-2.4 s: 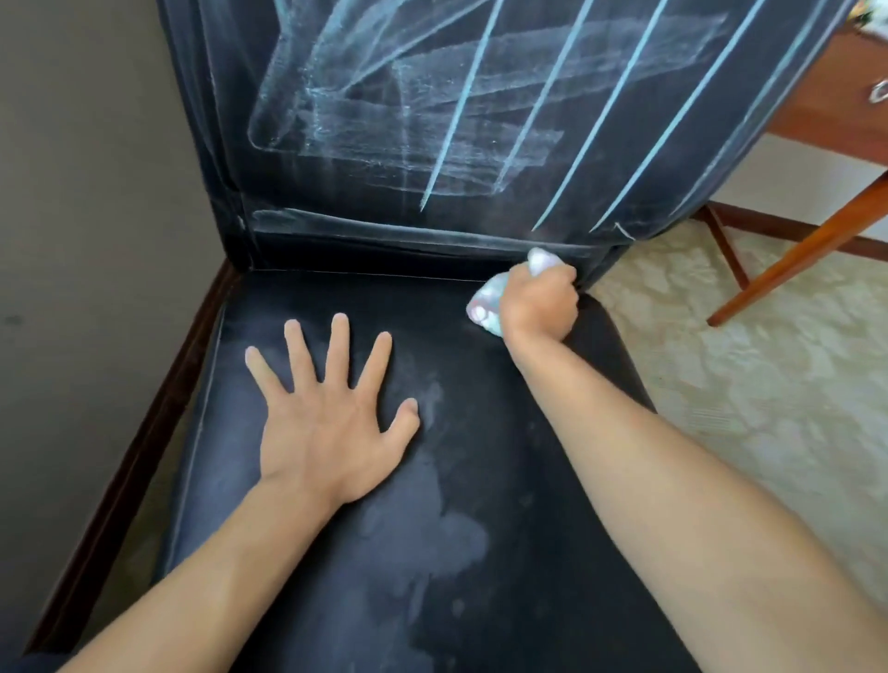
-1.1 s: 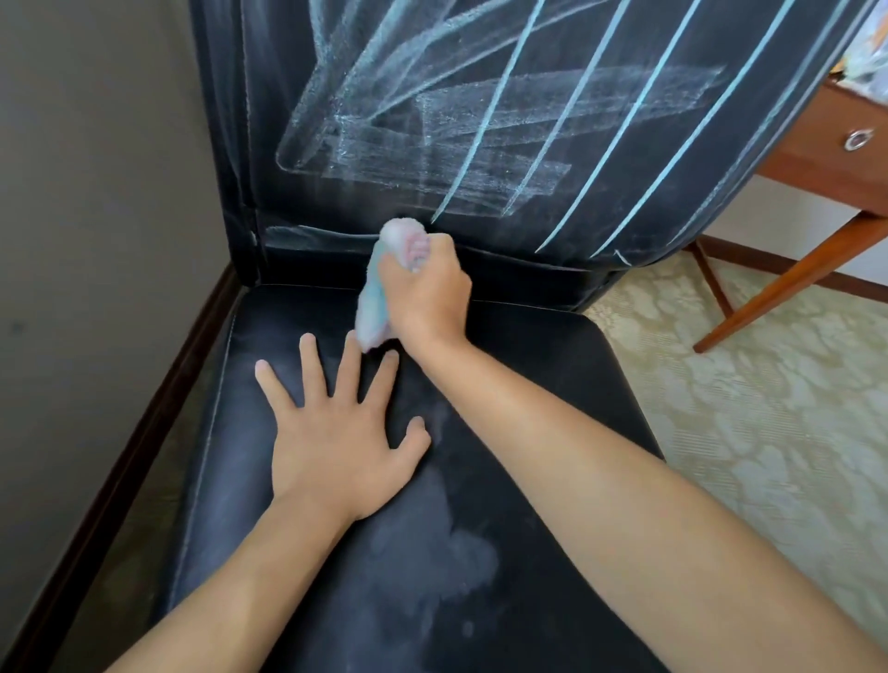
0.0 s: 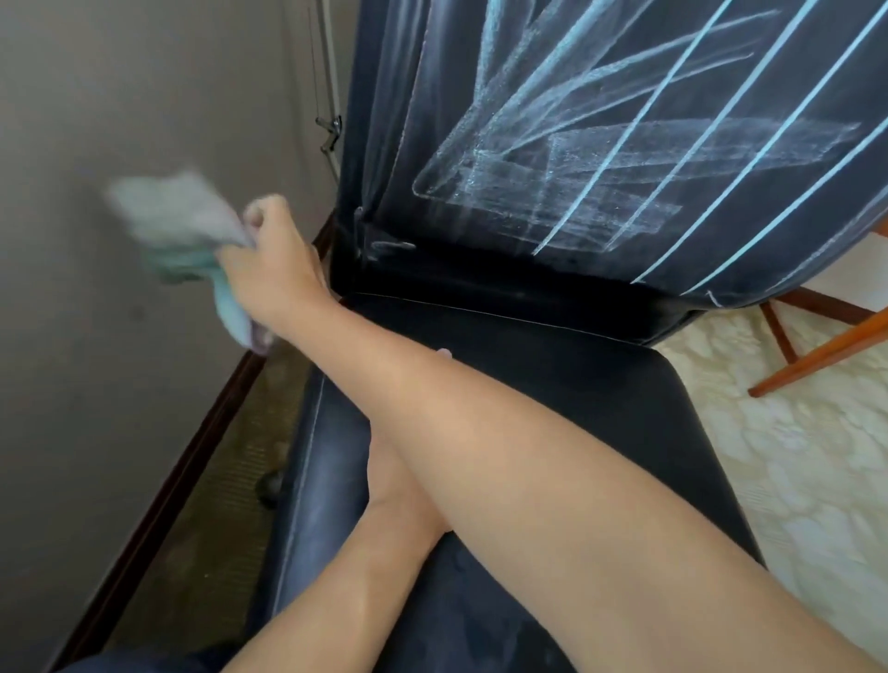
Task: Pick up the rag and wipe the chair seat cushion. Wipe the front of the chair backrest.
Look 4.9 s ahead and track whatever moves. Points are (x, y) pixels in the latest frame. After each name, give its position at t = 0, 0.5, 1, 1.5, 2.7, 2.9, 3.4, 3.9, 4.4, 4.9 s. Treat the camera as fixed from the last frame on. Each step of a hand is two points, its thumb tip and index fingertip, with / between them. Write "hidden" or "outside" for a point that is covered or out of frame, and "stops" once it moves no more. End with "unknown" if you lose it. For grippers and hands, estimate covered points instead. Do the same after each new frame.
blue and pink rag: hidden (508, 282) (288, 261) (572, 316) (684, 531) (698, 563) outside outside outside outside
black office chair: (499, 316) (499, 316) (499, 316) (499, 316) (499, 316) (459, 338) (531, 355) (550, 368) (522, 395) (486, 541)

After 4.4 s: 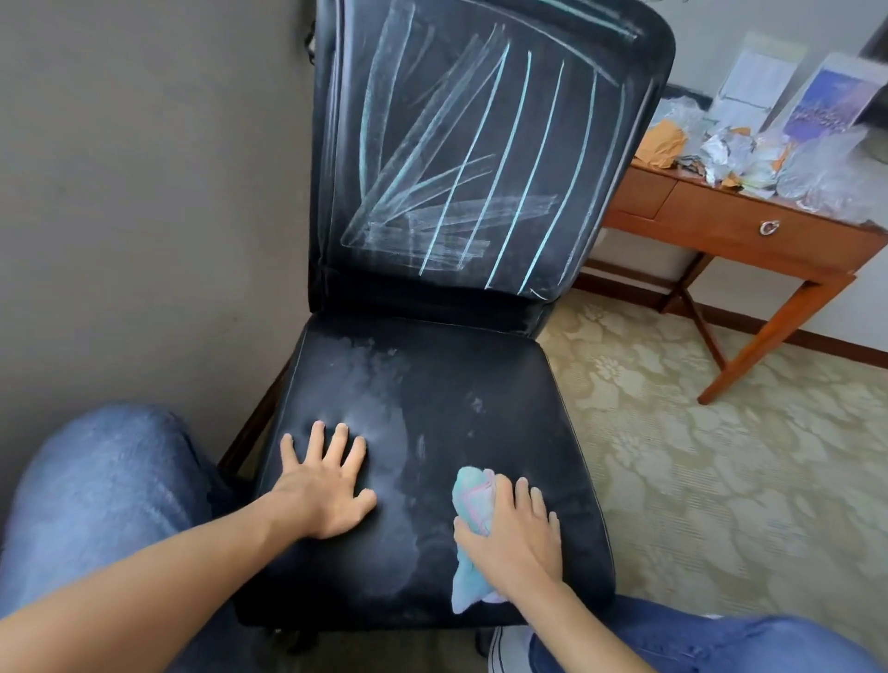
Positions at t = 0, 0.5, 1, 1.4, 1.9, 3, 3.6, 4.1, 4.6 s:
blue and pink rag: (475, 520) (441, 599) (394, 315) (363, 306) (328, 308) (332, 301) (350, 269) (332, 275) (337, 282)
black office chair: (427, 322) (394, 350) (369, 338) (374, 330) (387, 330) (387, 330) (380, 307) (372, 300) (361, 298)
left hand: (369, 486)/(357, 436) (313, 548)/(301, 491) (336, 430)/(340, 388) (356, 395)/(354, 360) (355, 391)/(352, 365) (331, 376)/(344, 371) (279, 289)/(269, 244) (265, 276)/(271, 244) (244, 278)/(269, 248)
right hand: (462, 520)/(492, 486) (434, 545)/(453, 509) (395, 302)/(413, 279) (359, 294)/(379, 284) (331, 285)/(353, 289) (350, 283)/(367, 289) (364, 254)/(384, 257) (338, 256)/(361, 257) (349, 267)/(368, 269)

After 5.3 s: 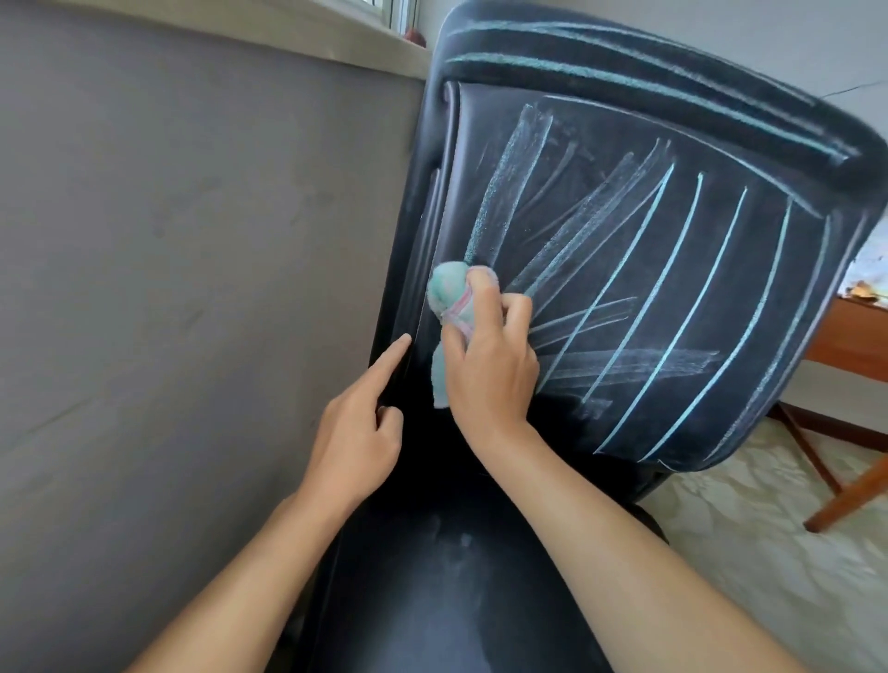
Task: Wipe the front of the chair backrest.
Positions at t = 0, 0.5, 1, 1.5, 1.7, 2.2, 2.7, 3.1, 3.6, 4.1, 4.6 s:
blue and pink rag: (450, 312) (469, 317) (459, 408) (459, 393) (534, 417) (535, 416) (531, 432) (522, 464) (558, 474) (552, 450) (544, 454)
black office chair: (541, 444) (547, 458) (547, 458) (547, 458) (547, 458) (547, 458) (547, 458) (547, 458) (575, 480) (578, 481) (529, 467)
left hand: (381, 414)/(403, 331) (395, 424)/(416, 340) (400, 430)/(425, 343) (420, 449)/(432, 367) (416, 452)/(435, 371) (434, 492)/(437, 456) (451, 479)/(446, 466) (445, 486)/(453, 454) (456, 488)/(479, 444) (520, 506)/(534, 438) (528, 516)/(508, 462)
right hand: (450, 323)/(469, 276) (478, 283)/(487, 252) (449, 371)/(483, 362) (456, 361)/(482, 367) (560, 369)/(582, 386) (555, 382)/(577, 396) (550, 385)/(572, 401) (529, 405)/(554, 414) (564, 415)/(588, 422) (549, 453)/(570, 433) (545, 449)/(568, 442)

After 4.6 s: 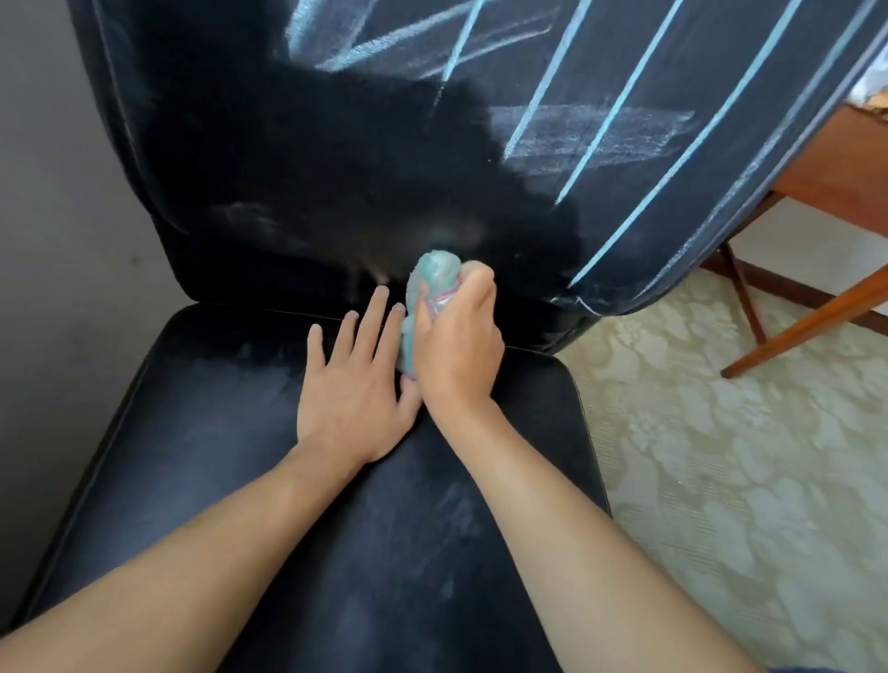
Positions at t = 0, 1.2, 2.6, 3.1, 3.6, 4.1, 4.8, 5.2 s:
blue and pink rag: (429, 294) (494, 302) (569, 298) (612, 254) (668, 222) (641, 236) (601, 292) (641, 312)
black office chair: (375, 305) (284, 292) (588, 269) (567, 267) stops
left hand: (407, 372)/(390, 307) (451, 310)/(488, 221) (492, 316)/(554, 255) (469, 328)/(515, 274) (471, 337)/(499, 294) (482, 338)/(504, 297) (492, 346)/(501, 308) (490, 354)/(491, 322)
right hand: (429, 288)/(461, 279) (500, 297)/(524, 283) (571, 307)/(603, 282) (633, 243)/(650, 254) (683, 211)/(695, 237) (650, 222)/(667, 251) (608, 268)/(647, 292) (648, 300)/(688, 313)

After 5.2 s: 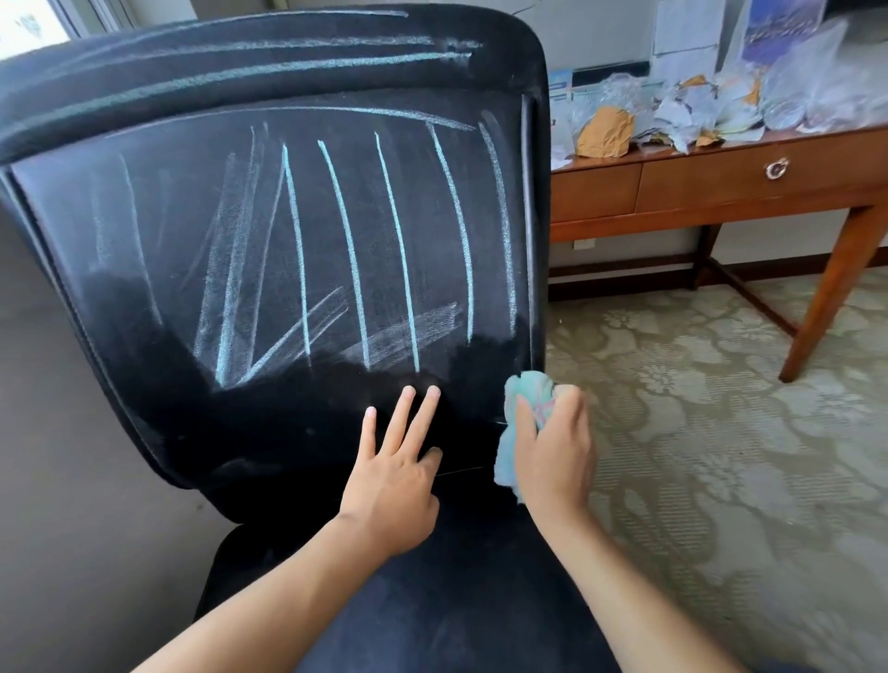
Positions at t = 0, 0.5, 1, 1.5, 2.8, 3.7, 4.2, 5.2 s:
blue and pink rag: (518, 416) (504, 360) (500, 268) (518, 323) (486, 284) (471, 335) (441, 320) (430, 381)
black office chair: (361, 451) (361, 451) (329, 436) (318, 435) (297, 460) (310, 448) stops
left hand: (426, 492)/(430, 462) (424, 490)/(427, 480) (410, 500)/(420, 473) (392, 532)/(413, 478) (260, 548)/(275, 480) (249, 534)/(280, 477) (265, 503)/(270, 423) (256, 488)/(261, 403)
right hand: (523, 404)/(546, 405) (516, 372)/(514, 340) (507, 227)/(517, 195) (527, 314)/(529, 271) (470, 254)/(478, 212) (462, 312)/(481, 292) (431, 287)/(451, 264) (438, 370)/(426, 336)

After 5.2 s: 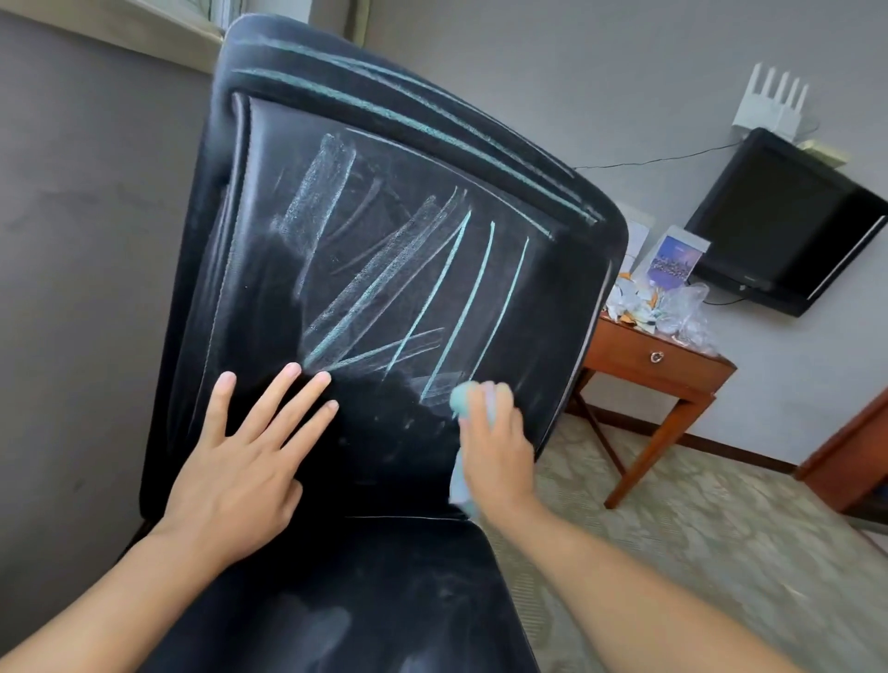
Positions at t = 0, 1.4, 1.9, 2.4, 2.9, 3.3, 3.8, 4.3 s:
blue and pink rag: (463, 430) (571, 259) (447, 488) (536, 273) (462, 490) (534, 274) (477, 475) (493, 279)
left hand: (271, 484)/(321, 400) (254, 491)/(315, 408) (250, 489)/(314, 410) (251, 494)/(315, 412) (250, 497)/(312, 413) (253, 496)/(313, 413) stops
right hand: (472, 424)/(476, 392) (593, 208)/(607, 186) (448, 469)/(456, 447) (545, 220)/(552, 207) (458, 441)/(463, 431) (549, 226)/(556, 210) (476, 438)/(465, 425) (508, 237)/(518, 220)

